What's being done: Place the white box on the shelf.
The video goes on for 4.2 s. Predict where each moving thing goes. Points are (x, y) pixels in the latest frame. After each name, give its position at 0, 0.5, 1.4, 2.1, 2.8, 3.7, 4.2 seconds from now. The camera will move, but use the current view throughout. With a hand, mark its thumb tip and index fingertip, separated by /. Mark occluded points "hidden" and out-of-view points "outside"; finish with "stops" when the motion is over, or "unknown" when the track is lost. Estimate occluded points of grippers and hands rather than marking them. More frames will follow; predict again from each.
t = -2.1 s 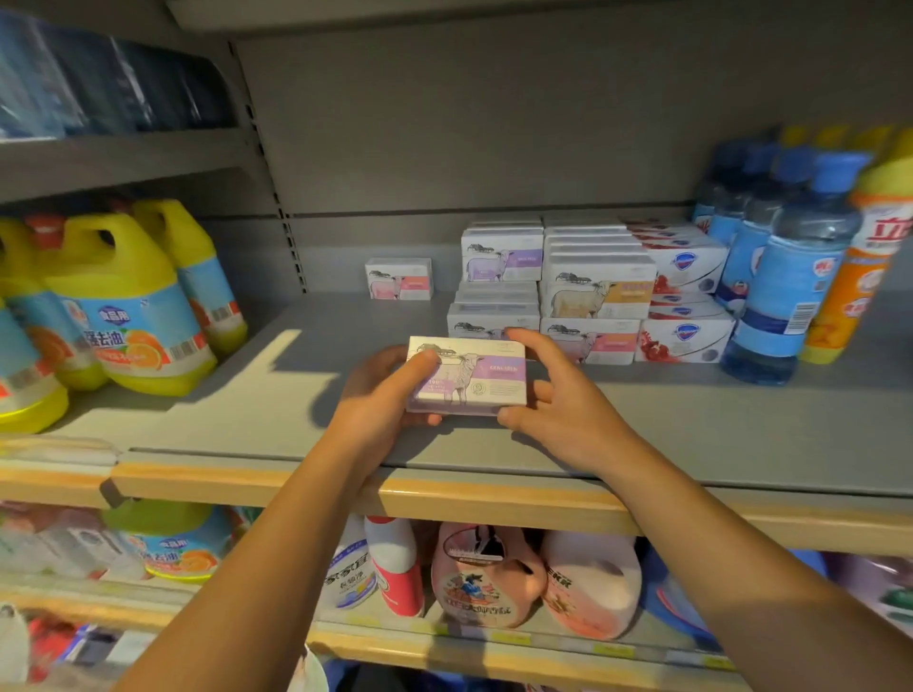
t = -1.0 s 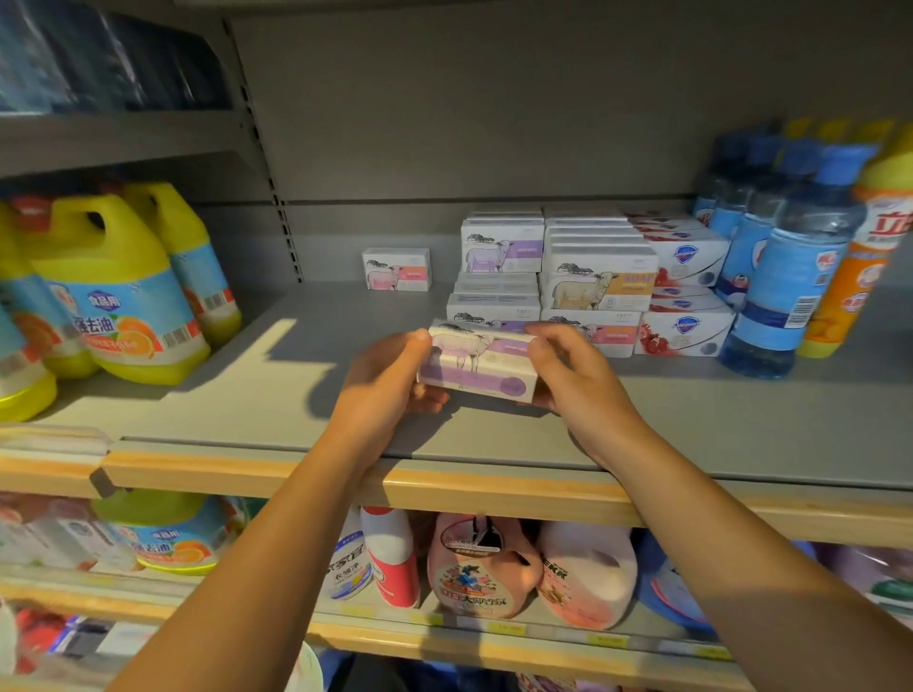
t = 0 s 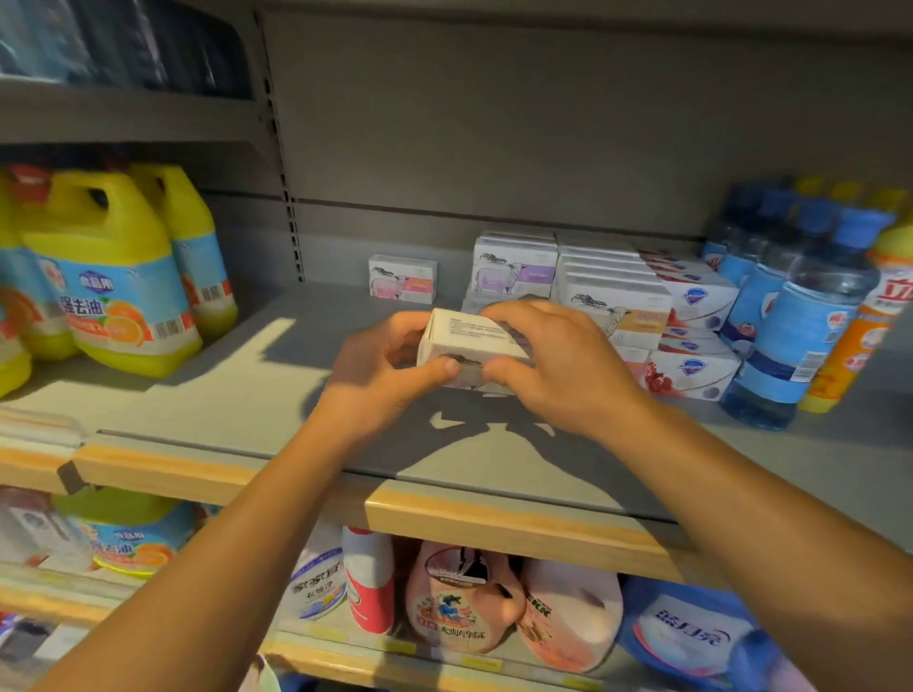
white soap box with purple label: (471, 350) (500, 250) (516, 276) stops
white soap box with pink label: (402, 280) (402, 280) (402, 280) (394, 287) (485, 366) (531, 389) (535, 406)
left hand: (453, 365)/(449, 323) (400, 353)/(393, 341) (371, 328)/(372, 311) (339, 302)/(337, 300) (451, 371)/(453, 331) (479, 343)/(502, 387) (502, 387)/(510, 370)
right hand: (481, 362)/(473, 311) (511, 249)/(513, 220) (412, 263)/(420, 241) (398, 285)/(413, 269) (511, 357)/(492, 319) (577, 374)/(560, 393) (562, 414)/(583, 364)

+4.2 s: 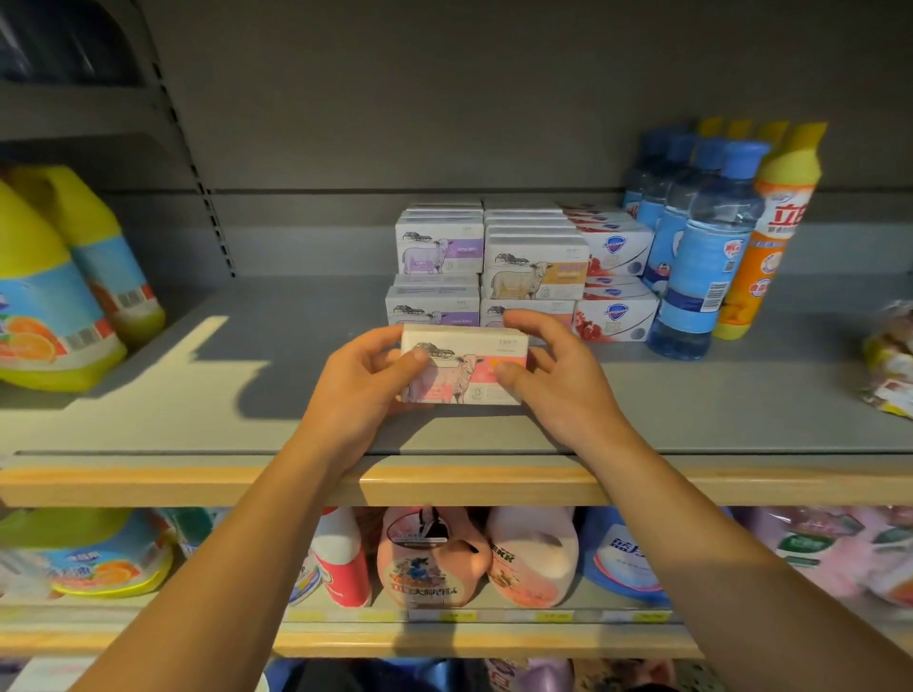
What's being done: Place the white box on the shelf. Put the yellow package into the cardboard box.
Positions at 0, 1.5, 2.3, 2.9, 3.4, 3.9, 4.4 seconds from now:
white soap box with pink label: (464, 365) (440, 248) (426, 257) (432, 258) (462, 267) stops
torn yellow and white package: hidden hidden hidden hidden outside outside (894, 387)
left hand: (425, 350)/(435, 334) (352, 328)/(343, 312) (358, 362)/(354, 344) (355, 364)/(353, 352) (611, 363)/(622, 348) (746, 369)/(761, 365) (817, 352)/(793, 359)
right hand: (491, 369)/(502, 318) (442, 260)/(445, 204) (417, 251)/(430, 220) (418, 256)/(435, 220) (759, 394)/(775, 355) outside (844, 430)/(874, 345)

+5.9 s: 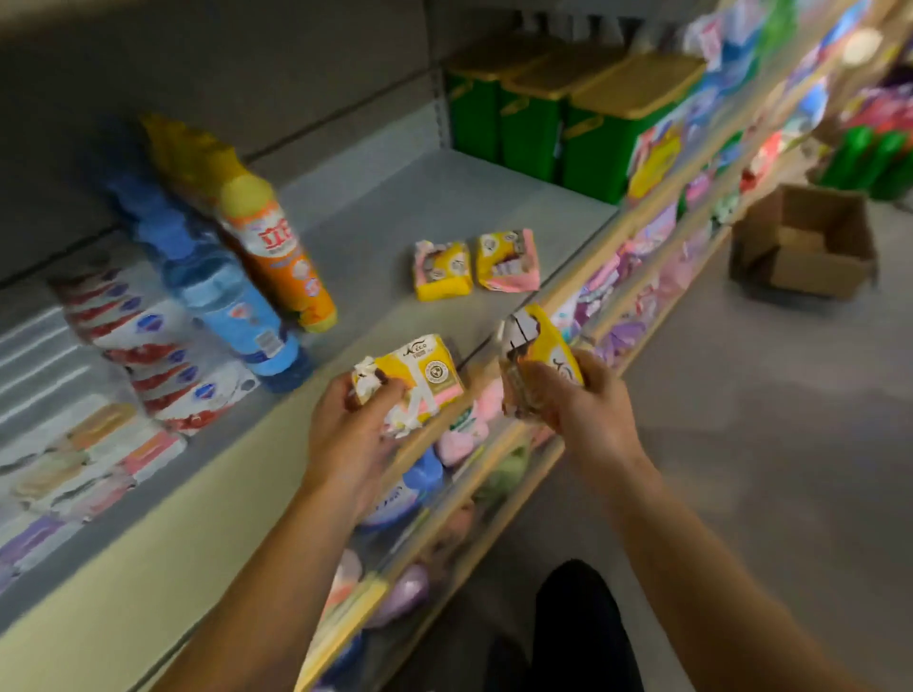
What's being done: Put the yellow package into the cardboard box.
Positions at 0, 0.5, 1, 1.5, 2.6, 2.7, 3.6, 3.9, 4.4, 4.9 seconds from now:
torn yellow and white package: (408, 382) (699, 386) (810, 332) outside outside outside (860, 222) (792, 267) (808, 254) (809, 258)
torn yellow package: (536, 360) (815, 494) outside outside outside outside (873, 203) (795, 252) (808, 241) (809, 243)
left hand: (403, 388)/(391, 376) (694, 381)/(676, 373) (816, 322)/(786, 317) outside/(902, 206) outside outside (872, 206)/(861, 215) (804, 255)/(792, 264) (824, 243)/(821, 249) outside
right hand: (528, 369)/(529, 362) (838, 496)/(823, 493) outside outside outside outside (885, 186)/(885, 188) (808, 239)/(804, 241) (829, 227)/(826, 231) outside

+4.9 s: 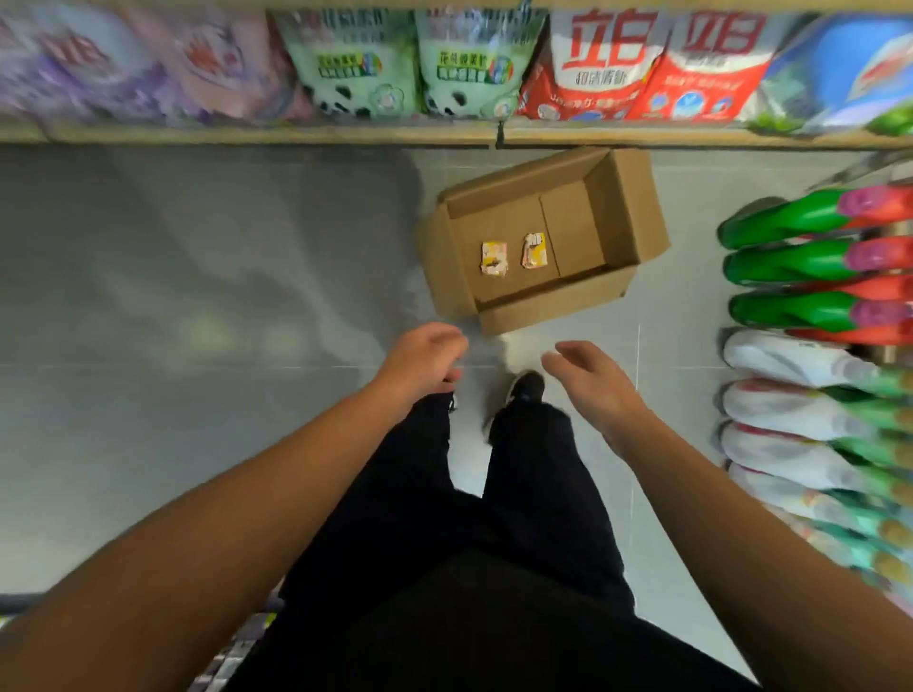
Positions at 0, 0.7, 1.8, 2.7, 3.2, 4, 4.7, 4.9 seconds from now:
left hand: (462, 338)/(465, 337) (225, 648)/(228, 622) outside outside outside outside outside outside
right hand: (544, 350)/(553, 342) (335, 590)/(347, 545) outside outside outside outside outside outside

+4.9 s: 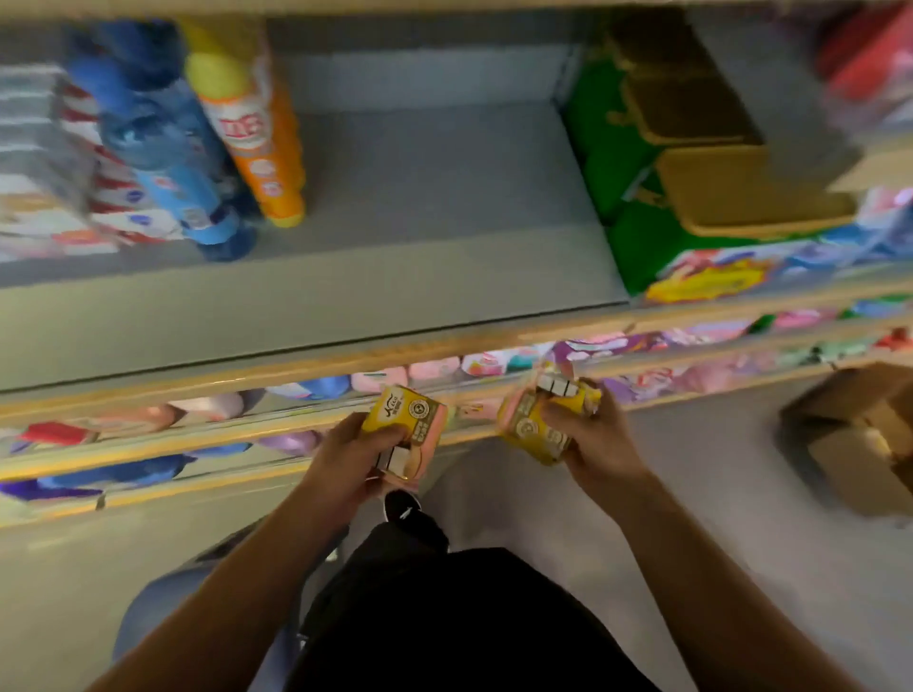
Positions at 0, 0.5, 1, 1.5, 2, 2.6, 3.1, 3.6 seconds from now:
yellow and pink package: (404, 434) (670, 624) outside outside outside outside outside (862, 427)
crumpled yellow and pink package: (548, 415) outside outside outside outside outside outside (861, 426)
left hand: (407, 433)/(402, 425) (657, 610)/(638, 596) outside outside outside outside outside/(907, 435) (855, 430)/(839, 427)
right hand: (540, 413)/(552, 380) outside outside outside outside outside outside (879, 420)/(879, 419)

